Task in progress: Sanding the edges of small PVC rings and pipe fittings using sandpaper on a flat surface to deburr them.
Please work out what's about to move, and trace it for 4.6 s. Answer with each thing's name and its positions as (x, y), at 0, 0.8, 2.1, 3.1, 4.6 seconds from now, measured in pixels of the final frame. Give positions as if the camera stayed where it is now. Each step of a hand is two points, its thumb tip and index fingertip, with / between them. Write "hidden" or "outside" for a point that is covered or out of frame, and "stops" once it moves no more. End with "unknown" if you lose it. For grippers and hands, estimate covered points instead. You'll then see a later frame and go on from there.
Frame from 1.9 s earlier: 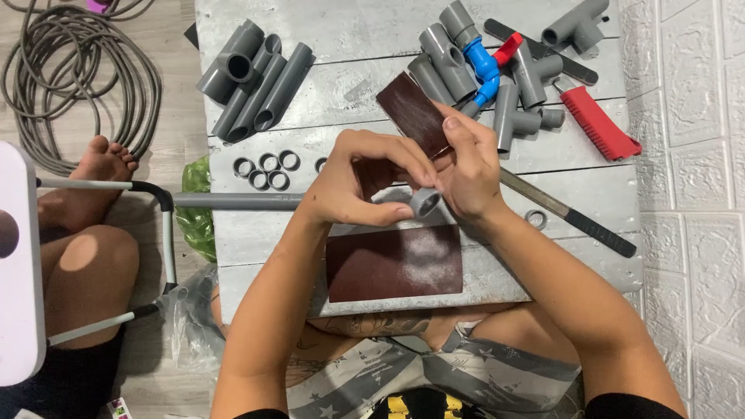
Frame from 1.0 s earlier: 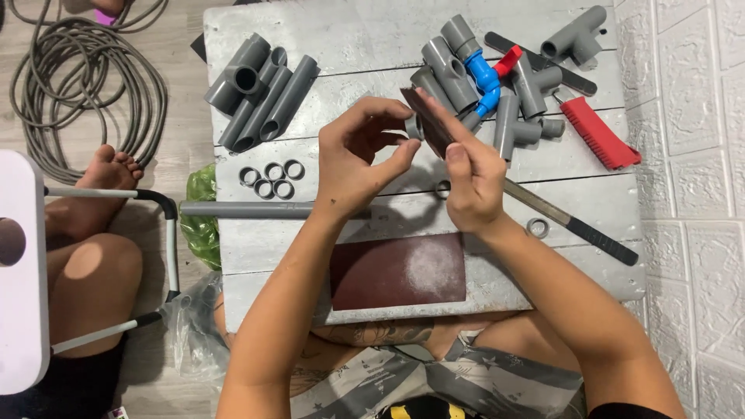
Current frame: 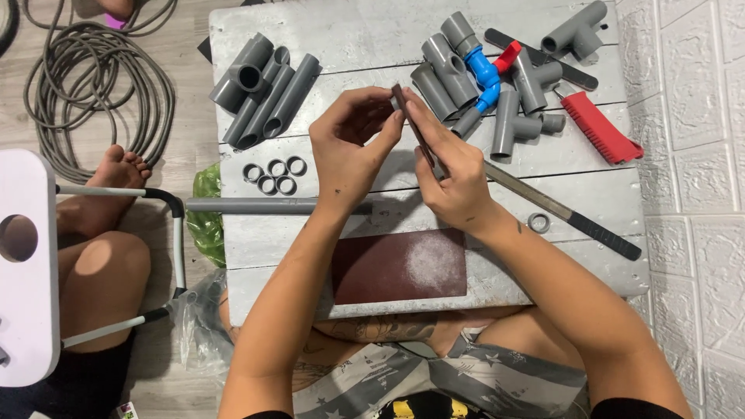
small gray PVC ring: (396, 104) (405, 110) hidden (403, 119) (406, 114)
small folded brown sandpaper: (419, 132) (419, 127) (394, 121) (410, 118) (415, 126)
left hand: (403, 113)/(390, 95) (408, 128)/(402, 99) (389, 128)/(396, 119) (408, 130)/(397, 105) (409, 126)/(398, 97)
right hand: (419, 140)/(405, 100) (421, 151)/(413, 91) (417, 143)/(390, 123) (427, 139)/(412, 100) (425, 142)/(410, 99)

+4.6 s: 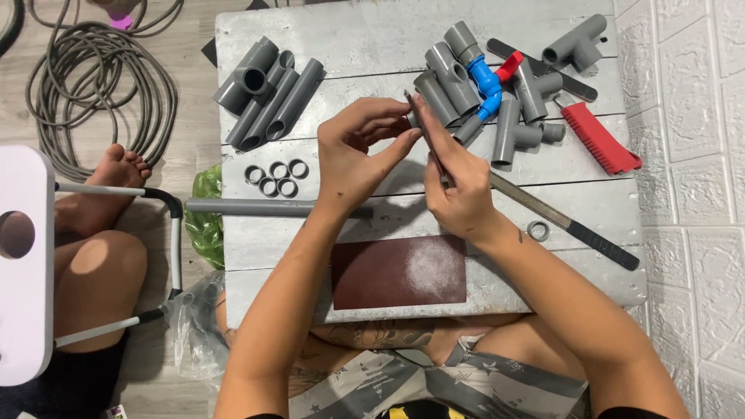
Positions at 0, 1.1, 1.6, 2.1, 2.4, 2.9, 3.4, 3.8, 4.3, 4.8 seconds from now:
small gray PVC ring: (414, 119) (405, 136) (407, 136) (419, 133) hidden hidden hidden (404, 128) (409, 133) (415, 138)
small folded brown sandpaper: (424, 130) (409, 118) (414, 111) (417, 111) (405, 119) (409, 119) (401, 119) (409, 117) (397, 140) (405, 121)
left hand: (417, 131)/(408, 102) (413, 144)/(412, 125) (407, 146)/(408, 121) (425, 146)/(417, 117) (419, 147)/(414, 124) (415, 149)/(412, 121) (417, 145)/(411, 122) (408, 138)/(404, 112) (399, 148)/(401, 122) (418, 164)/(419, 132)
right hand: (432, 146)/(420, 104) (434, 146)/(411, 117) (442, 140)/(418, 107) (440, 140)/(421, 103) (434, 146)/(413, 116) (429, 148)/(414, 117) (426, 152)/(406, 122) (436, 148)/(414, 115) (426, 175)/(395, 149) (430, 156)/(409, 127)

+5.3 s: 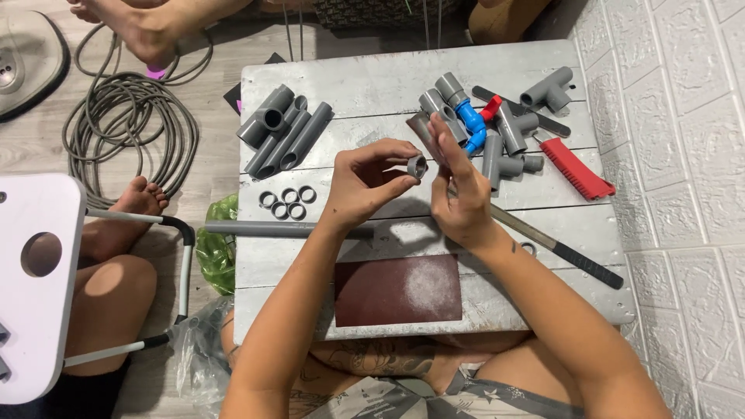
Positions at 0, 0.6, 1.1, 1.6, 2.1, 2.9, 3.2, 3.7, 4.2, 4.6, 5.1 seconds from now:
small gray PVC ring: (417, 166) (417, 164) (444, 162) (443, 161) (432, 160) (421, 152) (423, 149) (430, 149) (430, 150) (434, 154) (426, 151)
small folded brown sandpaper: (426, 137) (429, 134) (428, 133) (410, 140) (424, 151) (414, 152) stops
left hand: (414, 178)/(414, 151) (420, 165)/(409, 157) (413, 159)/(385, 121) (399, 142)/(416, 132) (425, 176)/(436, 151) (404, 154)/(418, 130) (401, 157)/(420, 154) (398, 162)/(417, 154) (402, 161)/(424, 156) (407, 161)/(418, 120) (405, 164)/(413, 127)
right hand: (441, 161)/(437, 130) (421, 177)/(424, 160) (453, 156)/(435, 154) (447, 144)/(426, 142) (442, 147)/(433, 154) (430, 154)/(421, 157) (433, 150)/(420, 155) (434, 149)/(426, 151) (434, 149)/(429, 150) (435, 150)/(427, 154) (428, 152)/(428, 151)

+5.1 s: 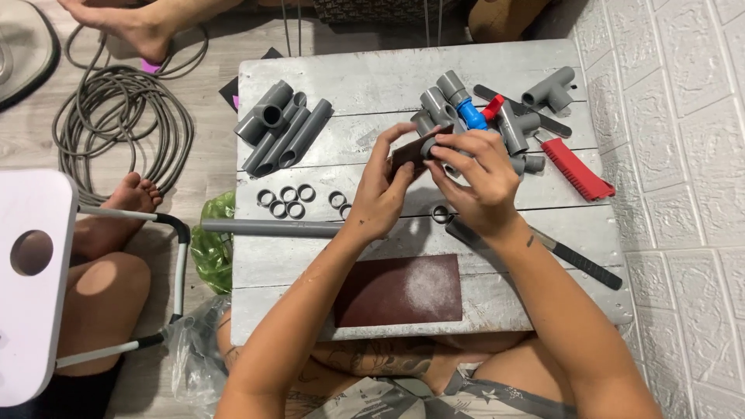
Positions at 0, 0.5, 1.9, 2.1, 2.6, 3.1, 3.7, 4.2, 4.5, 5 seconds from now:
small gray PVC ring: (430, 149) (425, 153) (430, 160) (449, 139) (430, 154) (420, 163) (430, 155) (482, 126) (464, 136) (456, 133)
small folded brown sandpaper: (417, 148) (420, 147) (430, 149) (430, 152) (427, 147) (429, 146) (434, 139) (406, 138) (391, 132) (379, 122)
left hand: (407, 162)/(416, 125) (414, 172)/(428, 125) (419, 178)/(435, 127) (413, 192)/(440, 128) (411, 193)/(434, 127) (415, 177)/(431, 126) (417, 175)/(431, 123) (388, 161)/(411, 113) (372, 148)/(392, 137) (363, 151)/(372, 138)
right hand: (431, 150)/(432, 149) (422, 157)/(428, 150) (424, 167)/(447, 187) (439, 145)/(461, 169) (426, 160)/(447, 183) (412, 168)/(437, 188) (424, 161)/(444, 183) (470, 121)/(487, 136) (455, 133)/(470, 148) (448, 137)/(462, 150)

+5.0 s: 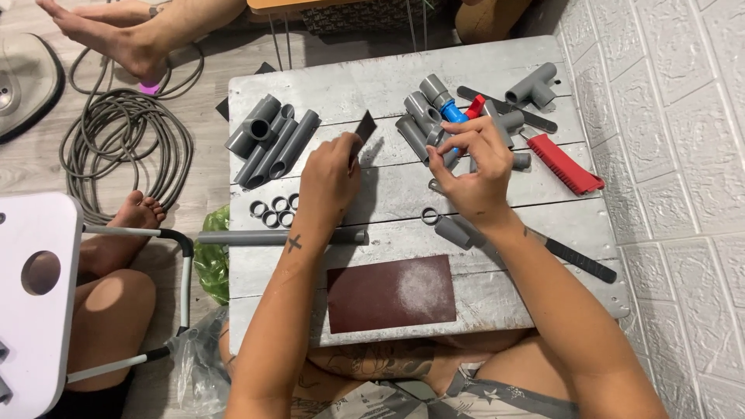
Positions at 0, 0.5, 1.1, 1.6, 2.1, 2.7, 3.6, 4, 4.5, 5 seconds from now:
small gray PVC ring: (435, 137) (414, 150) (413, 156) (425, 145) (407, 170) (409, 167) (404, 169) (403, 168) (424, 149) (425, 143)
small folded brown sandpaper: (363, 132) (386, 142) (405, 153) (410, 155) (412, 149) (408, 153) (411, 148) (409, 148) (405, 163) (406, 160)
left hand: (350, 160)/(358, 147) (381, 172)/(373, 122) (395, 174)/(407, 138) (400, 181)/(412, 137) (398, 181)/(407, 137) (397, 180)/(408, 134) (395, 183)/(405, 134) (396, 181)/(408, 132) (399, 181)/(412, 137) (398, 182)/(413, 137)
right hand: (428, 142)/(442, 154) (411, 154)/(419, 158) (411, 159)/(415, 154) (417, 152)/(435, 141) (396, 176)/(414, 162) (400, 178)/(416, 158) (396, 177)/(411, 159) (398, 175)/(413, 159) (411, 158)/(426, 142) (413, 152)/(428, 135)

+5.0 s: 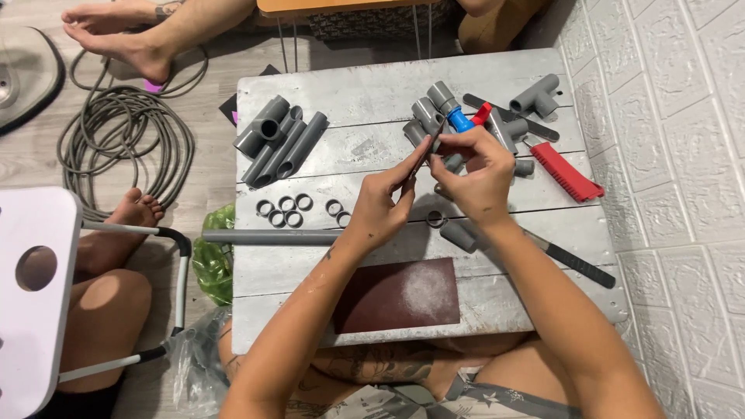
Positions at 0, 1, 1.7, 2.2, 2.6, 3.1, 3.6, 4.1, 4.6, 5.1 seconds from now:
small gray PVC ring: (435, 144) (421, 157) (418, 161) (447, 132) (444, 139) (419, 168) (425, 167) (423, 165) stops
small folded brown sandpaper: (423, 157) (422, 147) (425, 146) (424, 152) (393, 184) stops
left hand: (408, 180)/(426, 137) (404, 179)/(418, 136) (406, 179)/(420, 134) (406, 178)/(419, 132) (381, 176)/(391, 121) (414, 171)/(417, 154) (394, 160)/(412, 153) (419, 173)/(420, 171) (419, 174)/(419, 172) (384, 148)/(389, 157)
right hand: (423, 153)/(439, 137) (412, 163)/(425, 149) (409, 170)/(423, 152) (439, 140)/(453, 124) (444, 151)/(450, 127) (420, 177)/(425, 150) (428, 170)/(425, 154) stops

